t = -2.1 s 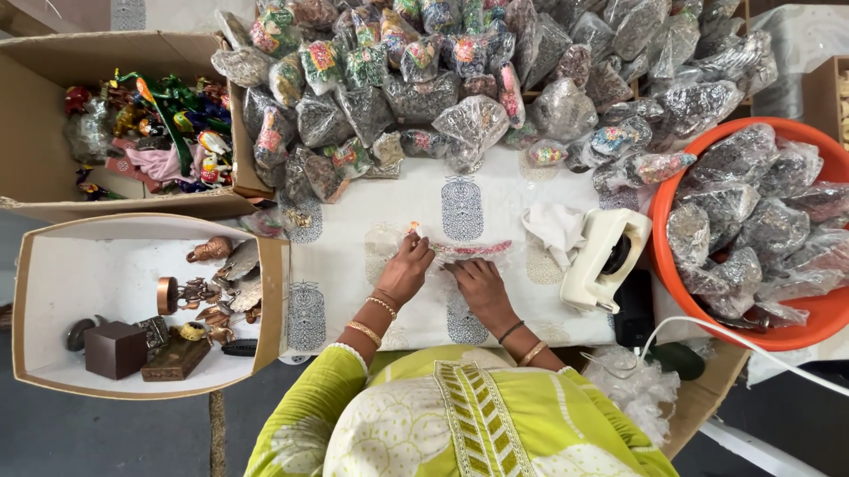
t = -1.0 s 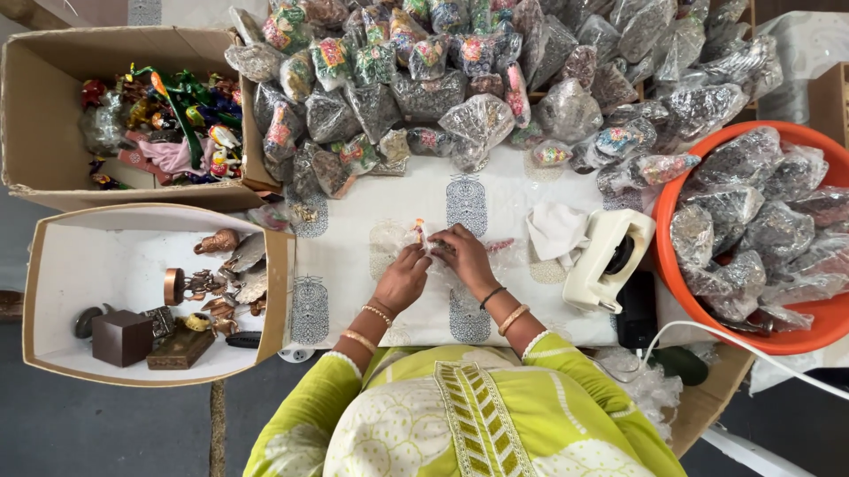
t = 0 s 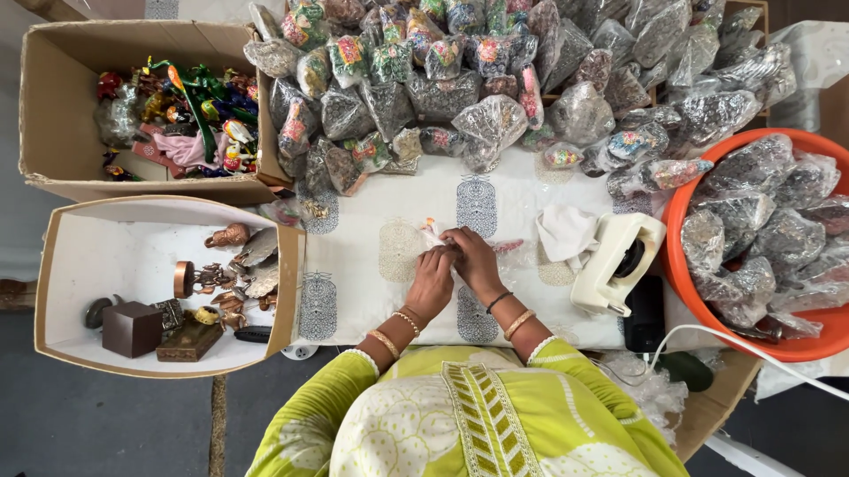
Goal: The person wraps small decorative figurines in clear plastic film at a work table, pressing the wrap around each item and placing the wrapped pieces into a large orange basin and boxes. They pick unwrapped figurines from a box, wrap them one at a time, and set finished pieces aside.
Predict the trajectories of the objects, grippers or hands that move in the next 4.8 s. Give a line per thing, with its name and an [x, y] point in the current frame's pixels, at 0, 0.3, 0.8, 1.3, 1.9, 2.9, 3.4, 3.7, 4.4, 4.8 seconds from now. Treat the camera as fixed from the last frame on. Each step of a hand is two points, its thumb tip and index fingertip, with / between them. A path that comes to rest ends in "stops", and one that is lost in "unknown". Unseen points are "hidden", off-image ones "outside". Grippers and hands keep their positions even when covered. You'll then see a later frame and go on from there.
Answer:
pink bird figurine in clear plastic film: [454, 246] [455, 249] [457, 251] [456, 251] [458, 254] [471, 251] stops
left hand: [445, 273]/[455, 253] [446, 284]/[455, 255] [420, 250]/[431, 240] [424, 256]/[433, 244] [422, 261]/[437, 251] [441, 253]/[447, 249] [445, 250]/[451, 247] [452, 258]/[451, 247] [452, 257]/[454, 252] [455, 263]/[459, 255]
right hand: [451, 253]/[444, 237] [445, 261]/[443, 237] [441, 256]/[442, 243] [444, 257]/[441, 243] [446, 261]/[448, 251] [451, 275]/[454, 260] [460, 251]/[464, 245] [461, 251]/[461, 245] [456, 269]/[467, 252] [465, 270]/[466, 254]

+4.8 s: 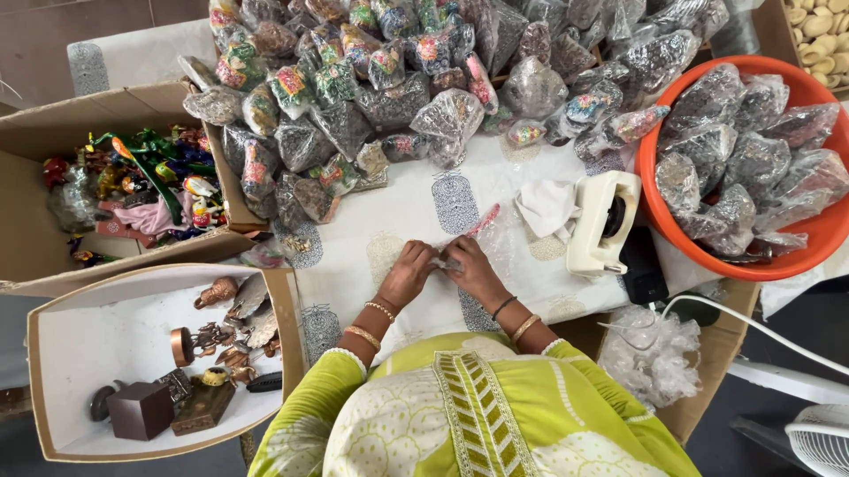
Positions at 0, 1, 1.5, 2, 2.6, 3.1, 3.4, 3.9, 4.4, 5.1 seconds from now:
pink bird figurine in clear plastic film: [450, 253] [447, 245] [445, 244] [450, 236] stops
left hand: [434, 266]/[437, 256] [437, 250]/[437, 240] [426, 250]/[428, 243] [427, 253]/[437, 251] [431, 255]/[439, 253] [449, 258]/[444, 252] [437, 251]/[448, 238] [435, 259]/[444, 253] stops
right hand: [447, 269]/[445, 253] [444, 256]/[443, 239] [439, 257]/[443, 241] [459, 234]/[461, 217] [456, 257]/[451, 248] [458, 232]/[453, 214] [458, 220]/[454, 218] [480, 236]/[477, 203] [483, 224]/[491, 207] [481, 250]/[465, 230]

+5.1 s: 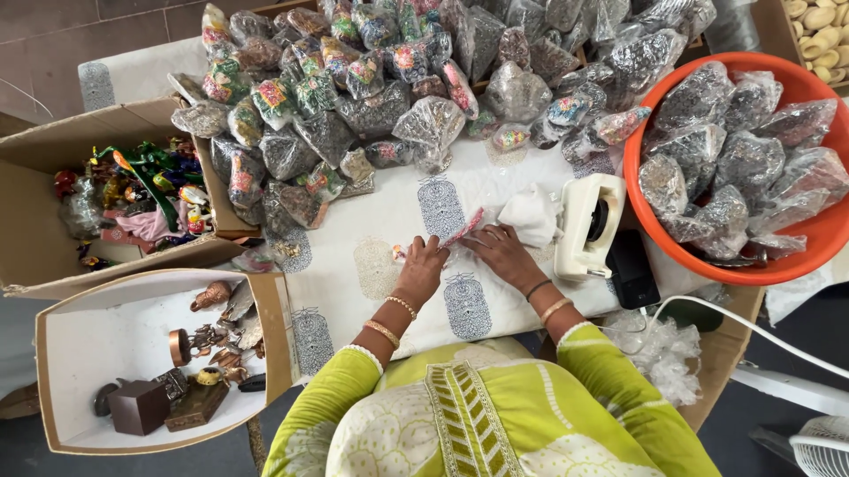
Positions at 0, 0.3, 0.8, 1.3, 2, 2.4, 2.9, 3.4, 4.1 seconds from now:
left hand: [435, 265]/[445, 258] [433, 265]/[445, 257] [435, 265]/[449, 257] [436, 264]/[449, 250] [443, 263]/[443, 243] [442, 262]/[440, 239] [443, 260]/[447, 244] [439, 260]/[454, 253] [442, 260]/[457, 253]
right hand: [479, 256]/[462, 237] [472, 246]/[463, 237] [464, 257]/[454, 247] [462, 251]/[454, 245] [450, 246]/[450, 229] [455, 238]/[449, 238] [451, 240]/[449, 229] [453, 230]/[452, 217] [474, 247]/[465, 238]

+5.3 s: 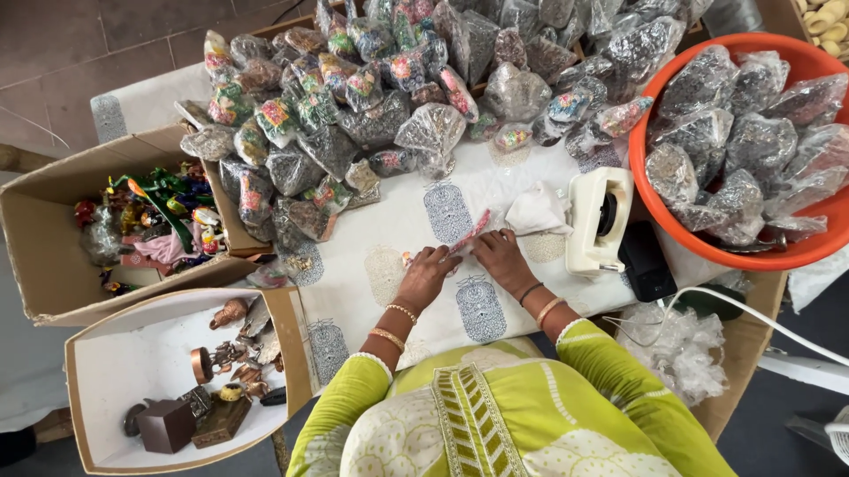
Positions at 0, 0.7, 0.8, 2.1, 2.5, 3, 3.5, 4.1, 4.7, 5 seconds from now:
pink bird figurine in clear plastic film: [456, 246] [455, 245] [455, 245] [443, 255] [444, 258] [446, 256] [446, 254] [438, 254] [450, 252] [446, 253]
left hand: [442, 269]/[460, 260] [449, 268]/[451, 251] [449, 268]/[450, 252] [442, 262]/[435, 246] [435, 282]/[434, 262] [438, 269]/[439, 268] [439, 268]/[436, 245] [447, 270]/[448, 257] [446, 266]/[448, 251] [438, 259]/[445, 247]
right hand: [475, 255]/[470, 244] [465, 261]/[459, 251] [464, 261]/[458, 252] [450, 247]/[447, 246] [450, 249]/[452, 250] [450, 247]/[449, 247] [451, 242]/[447, 245] [450, 245]/[445, 246] [453, 254]/[448, 243] [451, 252]/[446, 241]

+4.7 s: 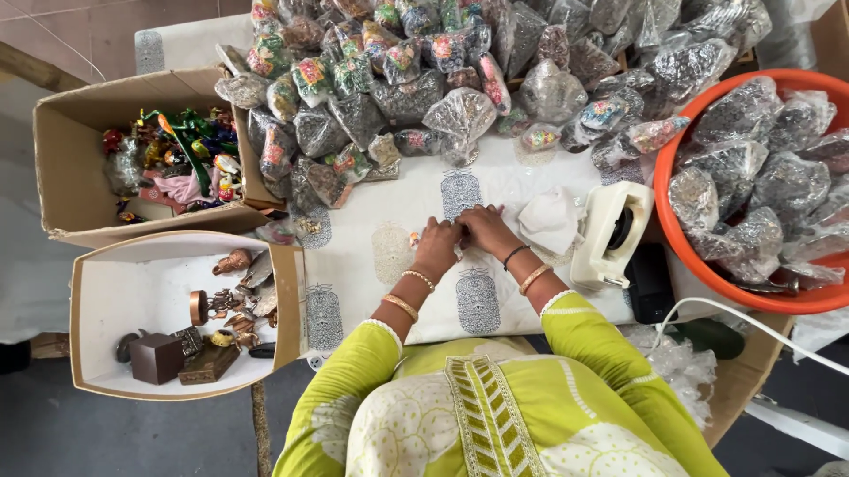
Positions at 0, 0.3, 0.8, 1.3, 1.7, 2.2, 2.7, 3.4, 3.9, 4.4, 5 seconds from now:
piece of clear tape: hidden hidden hidden hidden hidden hidden hidden [625, 278] [611, 282] [546, 284] [446, 253]
right hand: [462, 242]/[458, 230] [460, 240]/[457, 228] [458, 240]/[453, 222] [459, 244]/[453, 226] [540, 248]/[547, 238] [640, 281]/[645, 273] [627, 262]/[632, 264] [629, 281]/[633, 282] [612, 277]/[613, 279] [543, 280]/[543, 285] [447, 266]/[445, 262]

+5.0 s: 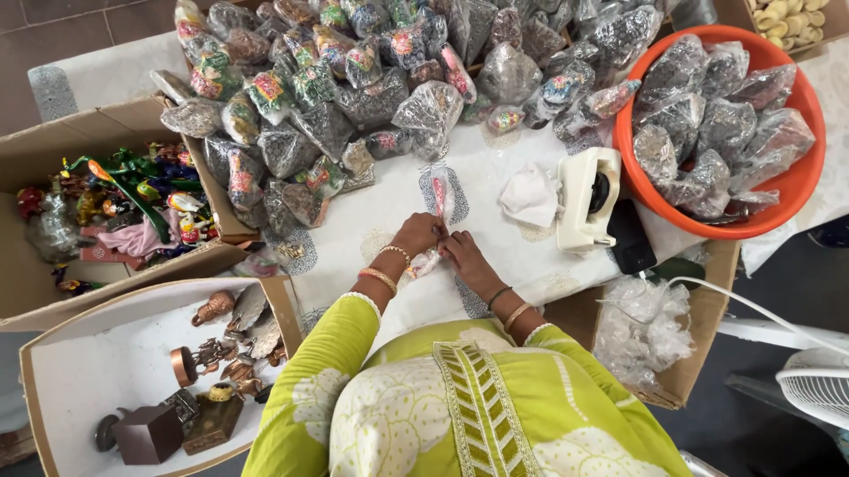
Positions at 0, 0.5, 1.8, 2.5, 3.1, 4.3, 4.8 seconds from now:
left hand: [440, 237]/[444, 233] [441, 238]/[440, 241] [429, 244]/[439, 227] [439, 248]/[432, 225] [422, 241]/[428, 224] [432, 242]/[429, 219] [430, 241]/[433, 228]
right hand: [444, 252]/[442, 248] [437, 251]/[441, 240] [439, 236]/[449, 232] [446, 240]/[445, 233] [450, 242]/[437, 230] [435, 231]/[430, 210] [457, 224]/[460, 215]

